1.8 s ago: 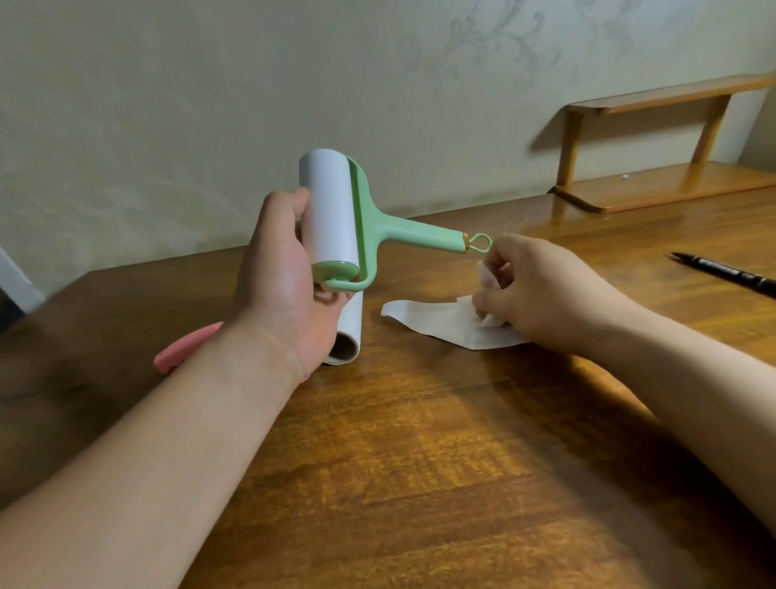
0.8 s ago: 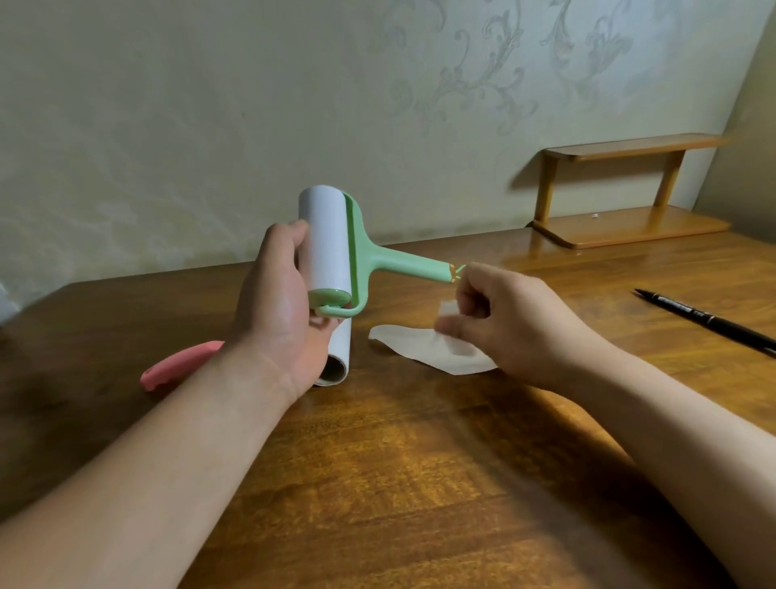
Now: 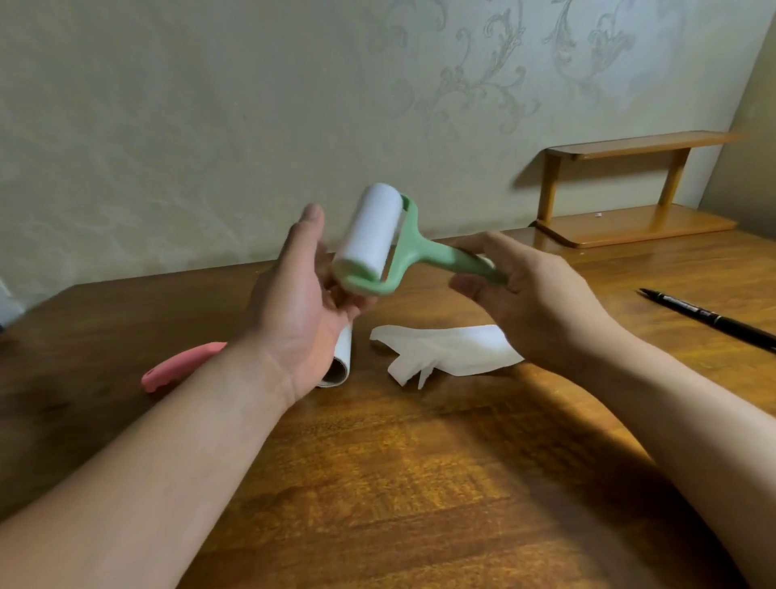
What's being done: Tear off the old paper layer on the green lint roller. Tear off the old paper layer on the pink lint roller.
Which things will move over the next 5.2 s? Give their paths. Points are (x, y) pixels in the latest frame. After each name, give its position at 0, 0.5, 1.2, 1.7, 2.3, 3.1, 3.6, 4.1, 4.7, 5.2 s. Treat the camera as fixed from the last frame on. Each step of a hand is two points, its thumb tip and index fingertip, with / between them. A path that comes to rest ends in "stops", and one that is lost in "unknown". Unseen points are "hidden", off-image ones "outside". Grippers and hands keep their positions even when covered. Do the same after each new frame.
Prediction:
green lint roller: (400, 243) (466, 275) (544, 285) stops
white refill roll: (338, 358) (338, 358) (348, 325) (367, 204) (372, 204) (378, 187) (378, 203) (380, 184) (375, 195) (374, 190)
left hand: (317, 214)/(346, 236) (319, 228)/(325, 232) (376, 344)/(330, 326) (361, 208)/(390, 209) (375, 202)/(356, 169) (346, 195)/(357, 206) (346, 206)/(353, 222) (344, 197)/(361, 204) (350, 214)/(370, 208) (346, 198)/(372, 206)
right hand: (455, 278)/(454, 254) (506, 293)/(509, 289) (390, 245)/(388, 245) (414, 214)/(374, 232) (411, 219)/(370, 208) (389, 232)/(389, 178) (383, 239)/(385, 190) (395, 214)/(390, 173) (385, 231)/(390, 179) (385, 228)/(392, 178)

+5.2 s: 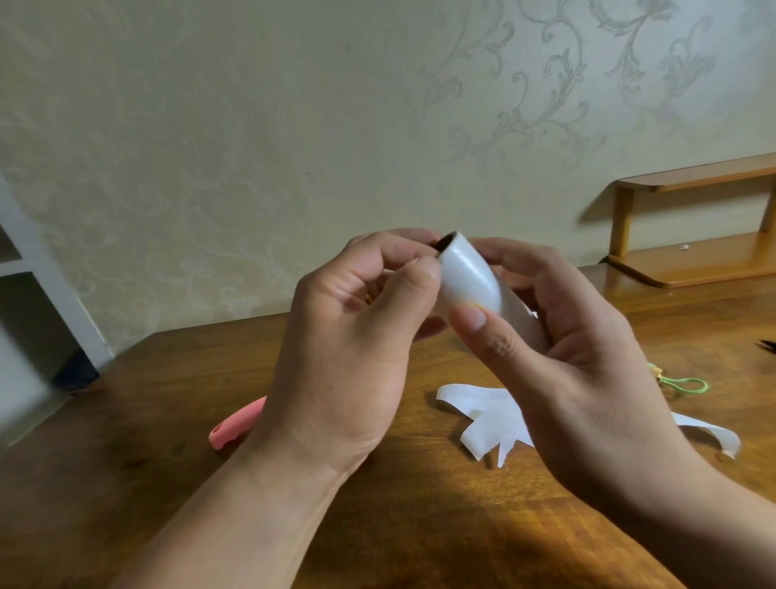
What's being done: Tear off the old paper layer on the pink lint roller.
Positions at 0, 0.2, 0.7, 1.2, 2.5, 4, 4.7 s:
white refill roll: (481, 291) (481, 291) (475, 298) (484, 313) (479, 302) (478, 302) (502, 284)
left hand: (424, 270)/(454, 280) (424, 280)/(451, 274) (411, 287)/(440, 282) (461, 292)/(477, 283) (449, 288)/(462, 293) (458, 281)/(441, 246) (438, 278)/(453, 304)
right hand: (470, 304)/(474, 247) (468, 306)/(472, 250) (467, 311)/(459, 261) (492, 295)/(461, 268) (445, 330)/(471, 276) (462, 309)/(468, 270) (470, 326)/(524, 241)

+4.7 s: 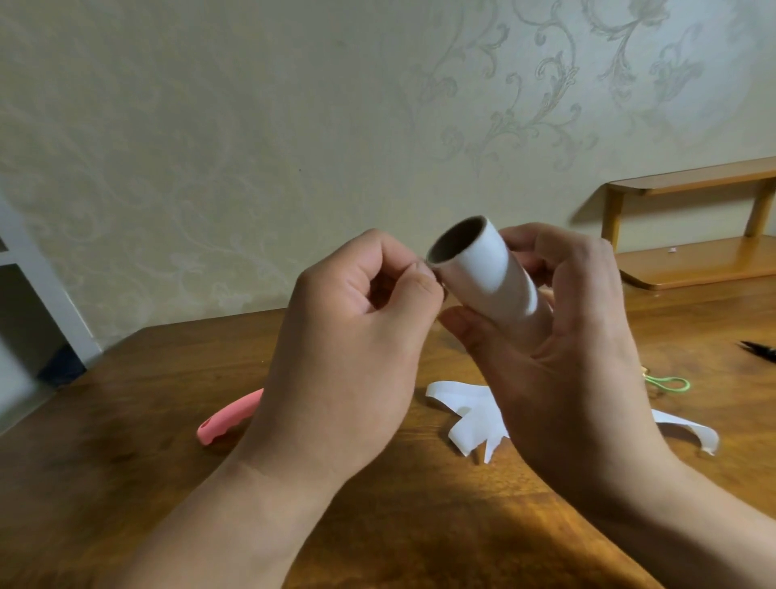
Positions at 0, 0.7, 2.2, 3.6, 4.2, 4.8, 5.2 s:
white refill roll: (490, 282) (476, 291) (498, 316) (509, 307) (512, 317) (520, 307) (461, 312)
crumpled white paper sheet: hidden hidden (428, 323) (456, 378) (454, 345) (377, 323) (332, 312)
left hand: (426, 275)/(441, 300) (428, 251)/(424, 286) (433, 265)/(445, 284) (483, 356)/(486, 355) (456, 353)/(446, 344) (390, 307)/(385, 312) (324, 274)/(342, 290)
right hand: (458, 322)/(513, 240) (446, 304)/(459, 265) (472, 273)/(443, 300) (496, 261)/(469, 294) (509, 259)/(464, 308) (538, 270)/(477, 291) (447, 320)/(459, 289)

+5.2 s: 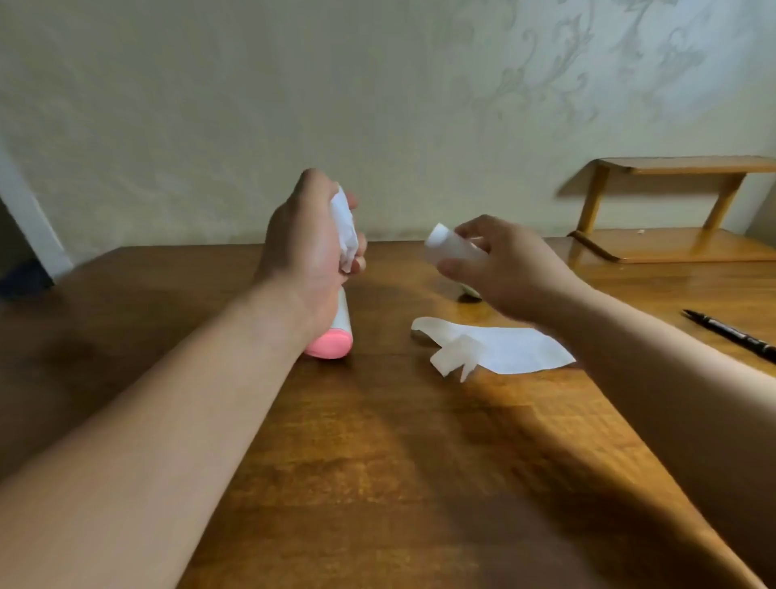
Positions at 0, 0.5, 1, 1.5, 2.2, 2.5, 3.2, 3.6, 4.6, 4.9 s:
pink lint roller: (332, 330) (332, 330) (332, 330) (324, 325) (462, 177) (490, 204) (523, 150) (527, 151) (528, 289) (540, 342)
white refill roll: (455, 253) (426, 292) (449, 275) stops
crumpled white paper sheet: (344, 228) (373, 254) (445, 295) (505, 348) stops
left hand: (333, 197)/(349, 215) (382, 213)/(384, 232) (426, 230)/(445, 269) (353, 290)/(309, 295) (448, 166)/(396, 145) (491, 225)/(457, 180) (450, 104)/(449, 231) (480, 155)/(459, 199) (484, 211)/(501, 213) (495, 259)/(483, 268)
right hand: (440, 260)/(453, 235) (420, 267)/(438, 277) (455, 269)/(454, 282) (481, 259)/(474, 270) (486, 211)/(446, 202) (527, 175)/(456, 209) (509, 193)/(472, 223) (512, 196)/(479, 200) (492, 284)/(466, 274) (493, 335)/(463, 322)

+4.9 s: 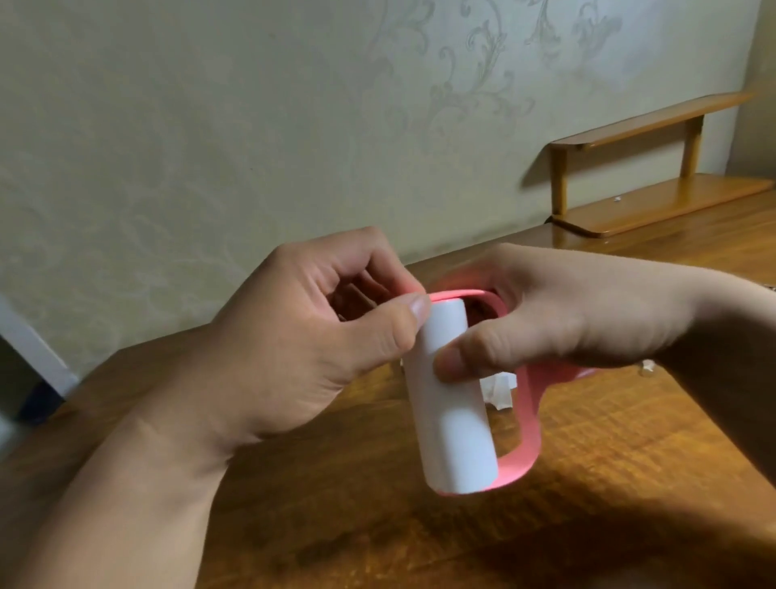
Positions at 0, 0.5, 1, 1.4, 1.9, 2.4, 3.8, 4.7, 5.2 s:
pink lint roller: (463, 395) (472, 427) (459, 375) (393, 296) (344, 201) (363, 233) (374, 272) (363, 259) (369, 257)
left hand: (423, 299)/(423, 306) (436, 330)/(419, 337) (428, 312)/(436, 285) (382, 234)/(396, 243) (362, 180)/(327, 166) (359, 214)/(364, 183) (309, 233)/(364, 210) (380, 222)/(345, 220) (352, 238)/(348, 236)
right hand: (444, 377)/(422, 363) (432, 383)/(432, 380) (444, 351)/(412, 341) (406, 285)/(423, 217) (370, 290)/(357, 242) (384, 291)/(358, 265) (378, 307)/(378, 265) (380, 297)/(373, 259) (396, 298)/(370, 264)

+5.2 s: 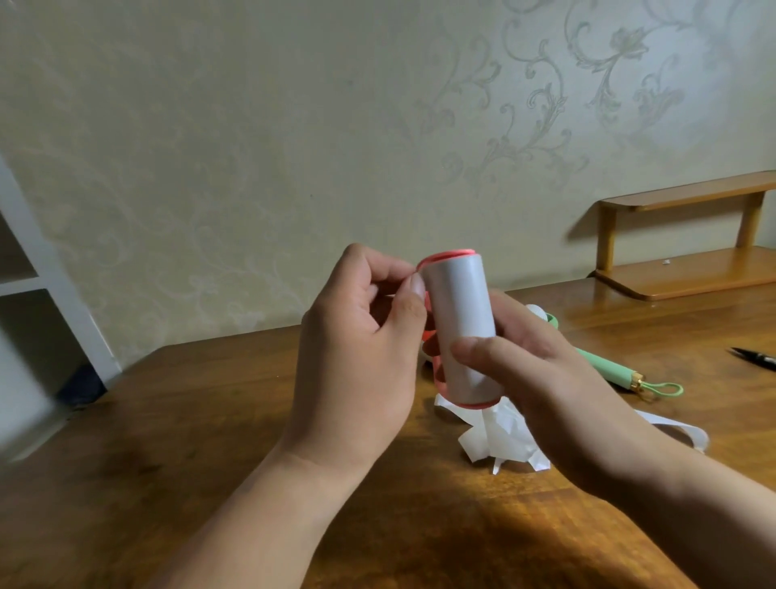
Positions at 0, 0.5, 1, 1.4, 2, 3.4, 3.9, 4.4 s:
pink lint roller: (461, 323) (479, 308) (487, 310) (484, 308) (482, 286) (517, 277) (504, 280) (343, 437)
white sticky paper sheet: hidden (414, 282) (415, 290) (408, 300) (430, 332) (445, 329) (355, 296) (324, 263)
left hand: (415, 283)/(412, 281) (377, 284)/(390, 288) (355, 282)/(388, 271) (345, 283)/(370, 277) (450, 284)/(405, 285) (428, 310)/(402, 337) (336, 278)/(332, 282) (272, 225)/(296, 247)
right hand: (455, 348)/(429, 310) (490, 305)/(446, 319) (500, 275)/(448, 317) (489, 280)/(442, 307) (467, 303)/(451, 313) (520, 260)/(486, 280) (530, 254)/(474, 287) (362, 458)/(355, 410)

